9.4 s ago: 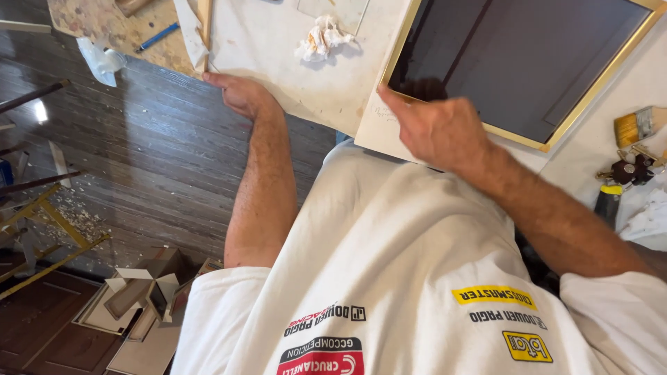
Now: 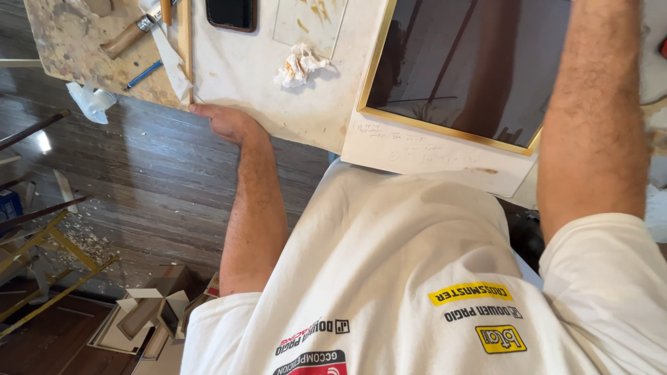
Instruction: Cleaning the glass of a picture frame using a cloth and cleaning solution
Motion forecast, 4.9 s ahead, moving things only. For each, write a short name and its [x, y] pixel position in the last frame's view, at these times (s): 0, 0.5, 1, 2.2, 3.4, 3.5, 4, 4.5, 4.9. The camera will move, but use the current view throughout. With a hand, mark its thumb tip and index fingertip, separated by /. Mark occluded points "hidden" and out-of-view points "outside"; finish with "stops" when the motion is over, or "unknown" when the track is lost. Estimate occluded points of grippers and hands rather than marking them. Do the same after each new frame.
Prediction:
crumpled stained white tissue: [300, 66] [300, 66] [300, 66] [244, 96] [243, 82] [241, 78] [237, 84] [234, 86] [235, 89]
left hand: [212, 105]/[212, 121] [210, 105]/[213, 120] [201, 107]/[218, 114] [232, 94]/[230, 82] [234, 68]/[228, 65] [234, 65]/[227, 62] [227, 69]/[222, 66] [225, 72]/[219, 70] [226, 75]/[221, 73]

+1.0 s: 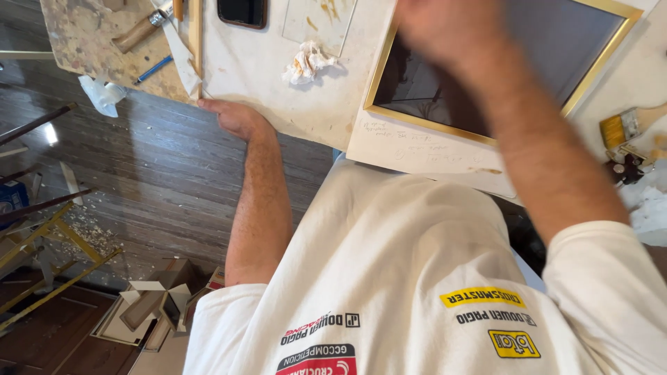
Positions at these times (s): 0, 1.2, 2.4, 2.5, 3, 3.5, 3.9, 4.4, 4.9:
crumpled stained white tissue: [310, 64] [251, 92] [250, 78] [249, 74] [244, 80] [242, 82] [242, 85] [278, 74] [282, 50]
left hand: [208, 102]/[225, 109] [240, 89]/[238, 78] [243, 64]/[237, 60] [243, 61]/[236, 58] [236, 65]/[231, 62] [233, 68]/[228, 65] [235, 71]/[230, 68] [256, 70]/[257, 46] [252, 46]/[247, 37]

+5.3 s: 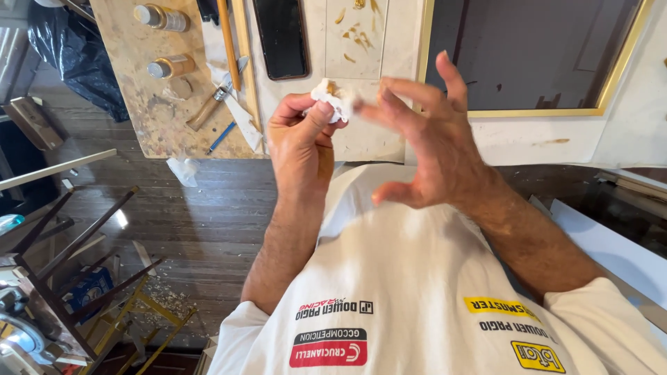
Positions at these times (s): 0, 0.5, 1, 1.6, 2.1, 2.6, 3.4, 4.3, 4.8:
crumpled stained white tissue: [336, 99] [380, 117] [525, 87] [568, 95] [578, 98] [616, 80] [579, 90] [658, 87] outside
left hand: [330, 106]/[321, 103] [377, 116]/[366, 117] [505, 88]/[498, 81] [557, 93]/[548, 90] [568, 99]/[560, 94] [609, 76]/[603, 73] [572, 88]/[558, 81] [638, 94]/[628, 87] outside/[661, 86]
right hand: [370, 198]/[379, 93] [386, 197]/[387, 114] [606, 206]/[572, 128] outside outside outside [625, 9]/outside outside outside

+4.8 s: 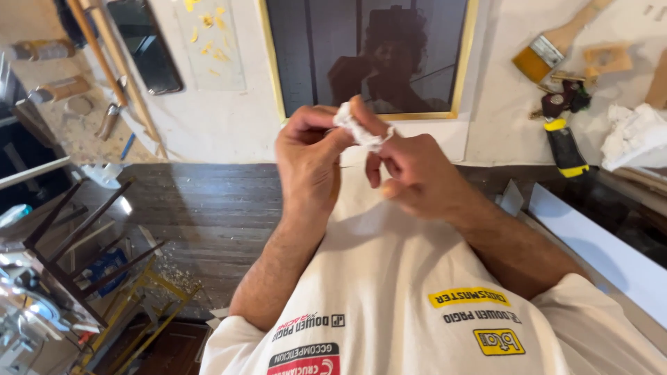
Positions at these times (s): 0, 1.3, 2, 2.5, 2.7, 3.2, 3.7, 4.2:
crumpled stained white tissue: [361, 127] [310, 146] [331, 157] [352, 164] [403, 170] [364, 148] [345, 151] [348, 155]
left hand: [359, 129]/[341, 125] [301, 154]/[289, 153] [324, 163]/[311, 166] [347, 170]/[335, 168] [394, 173]/[381, 173] [356, 146]/[347, 149] [337, 153]/[327, 152] [342, 158]/[329, 159]
right hand: [393, 189]/[356, 108] [504, 67]/[488, 59] [468, 152]/[445, 137] [471, 171]/[470, 141] [463, 217]/[458, 173] [553, 340]/[489, 316] [445, 167]/[453, 131] [442, 165]/[451, 130]

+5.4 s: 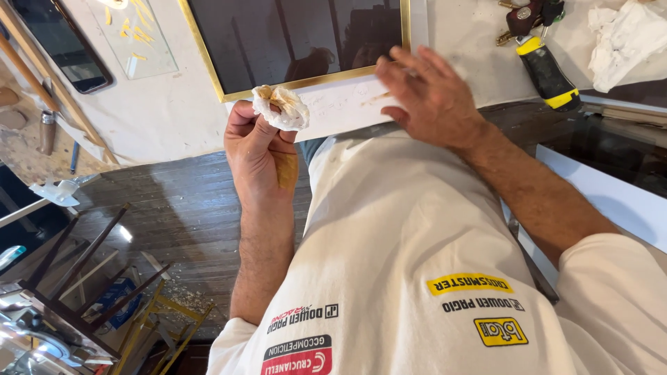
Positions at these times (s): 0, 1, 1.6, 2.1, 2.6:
crumpled stained white tissue: [280, 107] [261, 114] [160, 130] [141, 151] [72, 151]
left hand: [271, 112]/[258, 111] [250, 121]/[241, 119] [155, 138]/[143, 145] [137, 154]/[130, 158] [71, 153]/[67, 138]
right hand: [381, 114]/[380, 63] [408, 92]/[415, 41] [409, 62]/[377, 58] [74, 149]/[79, 89] outside

